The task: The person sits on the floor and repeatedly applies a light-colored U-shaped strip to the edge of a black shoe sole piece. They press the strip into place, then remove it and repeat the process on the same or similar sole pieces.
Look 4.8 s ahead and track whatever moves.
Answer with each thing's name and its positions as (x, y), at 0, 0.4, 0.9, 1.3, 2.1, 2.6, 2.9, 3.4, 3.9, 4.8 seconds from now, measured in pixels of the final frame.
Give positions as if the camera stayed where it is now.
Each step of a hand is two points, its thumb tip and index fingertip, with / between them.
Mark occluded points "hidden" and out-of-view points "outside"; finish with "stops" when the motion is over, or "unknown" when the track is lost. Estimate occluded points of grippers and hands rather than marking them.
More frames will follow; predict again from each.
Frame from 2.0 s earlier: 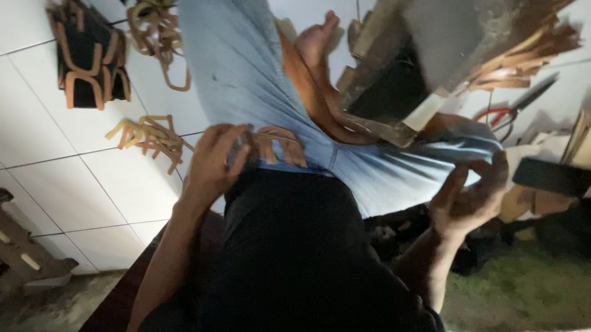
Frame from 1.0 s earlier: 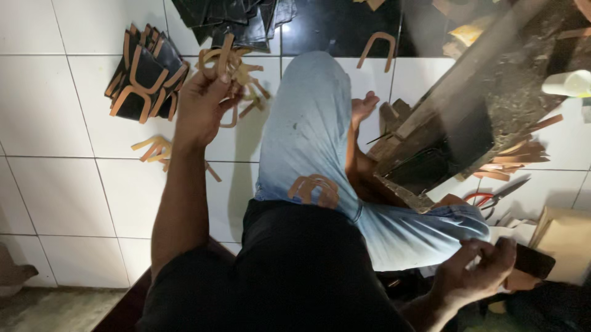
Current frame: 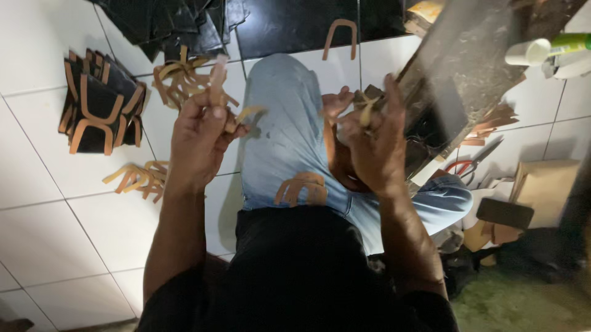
long tan U-shaped strip: (219, 85) (266, 84) (303, 93) (415, 123) (390, 141) (458, 179) (459, 175) (458, 167) (460, 141) (462, 140)
tan U-shaped strip: (367, 113) (315, 49) (294, 48) stops
yellowish looped strip: (248, 114) (301, 106) (298, 90) (323, 54) (325, 29) stops
left hand: (222, 110)/(224, 103) (263, 120)/(272, 100) (269, 95)/(272, 84) (306, 31)/(309, 14) (399, 149)/(411, 114) (443, 186)/(460, 133) (440, 185)/(456, 137) (441, 166)/(445, 153) (442, 139)/(445, 127) (447, 143)/(450, 134)
right hand: (344, 122)/(383, 81) (313, 103)/(346, 49) (338, 117)/(376, 75) (452, 129)/(455, 113) (421, 183)/(503, 184) (445, 197)/(513, 193) (451, 197)/(518, 194) (457, 188)/(520, 184) (466, 161)/(525, 160) (460, 160)/(516, 158)

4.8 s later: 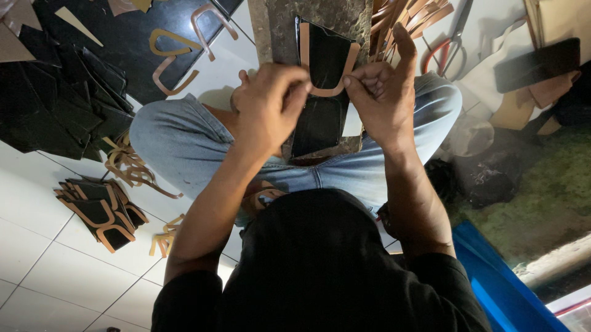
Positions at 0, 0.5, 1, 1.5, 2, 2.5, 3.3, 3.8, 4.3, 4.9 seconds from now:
long tan U-shaped strip: (327, 66) (328, 66) (323, 64) (322, 64) (317, 63) (315, 65) (319, 58) (321, 56) (322, 59) (337, 59)
left hand: (310, 85)/(304, 76) (323, 115)/(321, 92) (328, 116)/(326, 96) (330, 114)/(330, 94) (330, 113)/(333, 90) (331, 115)/(334, 91) (327, 118)/(324, 89) (320, 118)/(311, 87) (324, 119)/(313, 89) (319, 102)/(317, 81)
right hand: (352, 79)/(402, 33) (351, 78)/(403, 33) (349, 77)/(399, 32) (361, 58)/(413, 5) (360, 42)/outside (357, 41)/outside (336, 47)/outside (307, 44)/outside (306, 45)/outside (361, 95)/(377, 59)

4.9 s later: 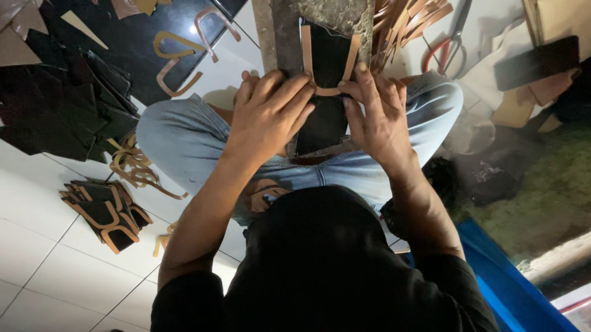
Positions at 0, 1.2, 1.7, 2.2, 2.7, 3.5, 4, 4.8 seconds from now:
long tan U-shaped strip: (329, 66) (322, 38) stops
short tan U-shaped strip: hidden hidden (172, 251) (174, 249) (169, 249) (186, 243) (222, 219) (321, 123)
left hand: (311, 109)/(308, 89) (140, 217)/(139, 222) (163, 257)/(165, 255) (193, 241)/(193, 245) (161, 255)/(169, 252) (213, 242)/(199, 239) (161, 224)/(138, 213) (299, 128)/(304, 121)
right hand: (352, 102)/(367, 68) (265, 195)/(256, 165) (288, 199)/(283, 179) (280, 196)/(267, 180) (262, 211)/(249, 198) (204, 257)/(155, 256) (242, 217)/(195, 202) (352, 122)/(371, 73)

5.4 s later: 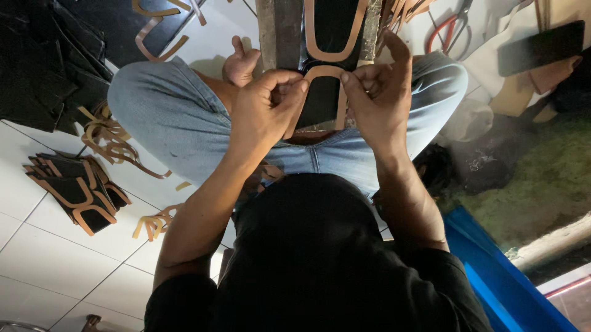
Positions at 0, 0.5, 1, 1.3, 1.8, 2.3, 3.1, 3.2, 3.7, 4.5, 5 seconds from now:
short tan U-shaped strip: (319, 94) (322, 88) (331, 86) (335, 88) (353, 98) (355, 107) (358, 101) (355, 102) (307, 92) (289, 96) (324, 74)
left hand: (305, 86)/(301, 81) (307, 79)/(303, 75) (324, 87)/(326, 68) (331, 86)/(336, 70) (338, 98)/(353, 76) (349, 98)/(351, 82) (344, 96)/(350, 80) (343, 93)/(349, 77) (286, 140)/(273, 127) (285, 132)/(275, 117) (311, 107)/(315, 80)
right hand: (347, 79)/(388, 36) (349, 72)/(391, 36) (351, 71)/(395, 33) (353, 74)/(399, 36) (355, 129)/(396, 99) (350, 132)/(391, 103) (345, 135)/(374, 113) (344, 138)/(368, 116) (328, 100)/(343, 71) (289, 108)/(306, 66) (340, 87)/(360, 53)

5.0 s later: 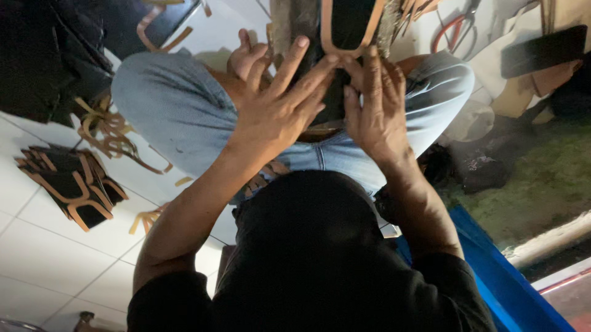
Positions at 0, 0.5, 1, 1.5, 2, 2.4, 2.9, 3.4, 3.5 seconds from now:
black sole piece: (346, 52) (346, 52) (346, 52) (332, 59) (320, 65) (327, 86) (311, 62) (296, 62) (296, 61)
long tan U-shaped strip: (350, 26) (350, 26) (350, 26) (340, 23) (346, 37) (277, 95) (249, 61) (237, 53) (236, 49)
short tan U-shaped strip: (338, 72) (351, 61) (346, 83) (329, 101) (294, 105) (380, 93) (374, 84) (354, 92) (351, 89)
left hand: (321, 106)/(327, 78) (343, 96)/(343, 62) (332, 102)/(329, 65) (297, 140)/(282, 120) (271, 124)/(252, 98) (237, 101)/(215, 45) (302, 101)/(306, 102) (302, 100)/(277, 89) (303, 100)/(277, 88)
right hand: (351, 86)/(376, 51) (361, 86)/(392, 44) (383, 108)/(422, 79) (370, 17)/outside (385, 43)/outside (393, 86)/(449, 3) (391, 95)/(464, 9) (408, 79)/outside (408, 71)/outside

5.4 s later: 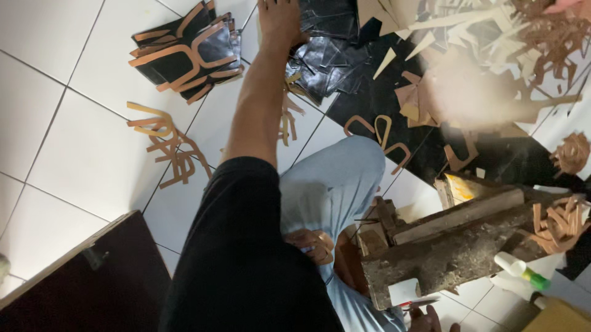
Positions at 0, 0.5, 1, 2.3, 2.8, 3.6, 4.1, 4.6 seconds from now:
black sole piece: (319, 17) (354, 23) (466, 235) (494, 279) (499, 302) (518, 313) (512, 311) (520, 308)
left hand: (306, 38)/outside (346, 64)/(318, 35) (455, 243)/(483, 207) (491, 279)/(505, 268) (498, 305)/(513, 292) (512, 314)/(527, 303) (503, 309)/(520, 305) (516, 303)/(531, 296)
right hand: (435, 303)/(461, 311) (439, 314)/(461, 316) (544, 283)/(572, 283) outside outside/(577, 330) outside/(512, 323) outside/(494, 317) outside/(482, 328)

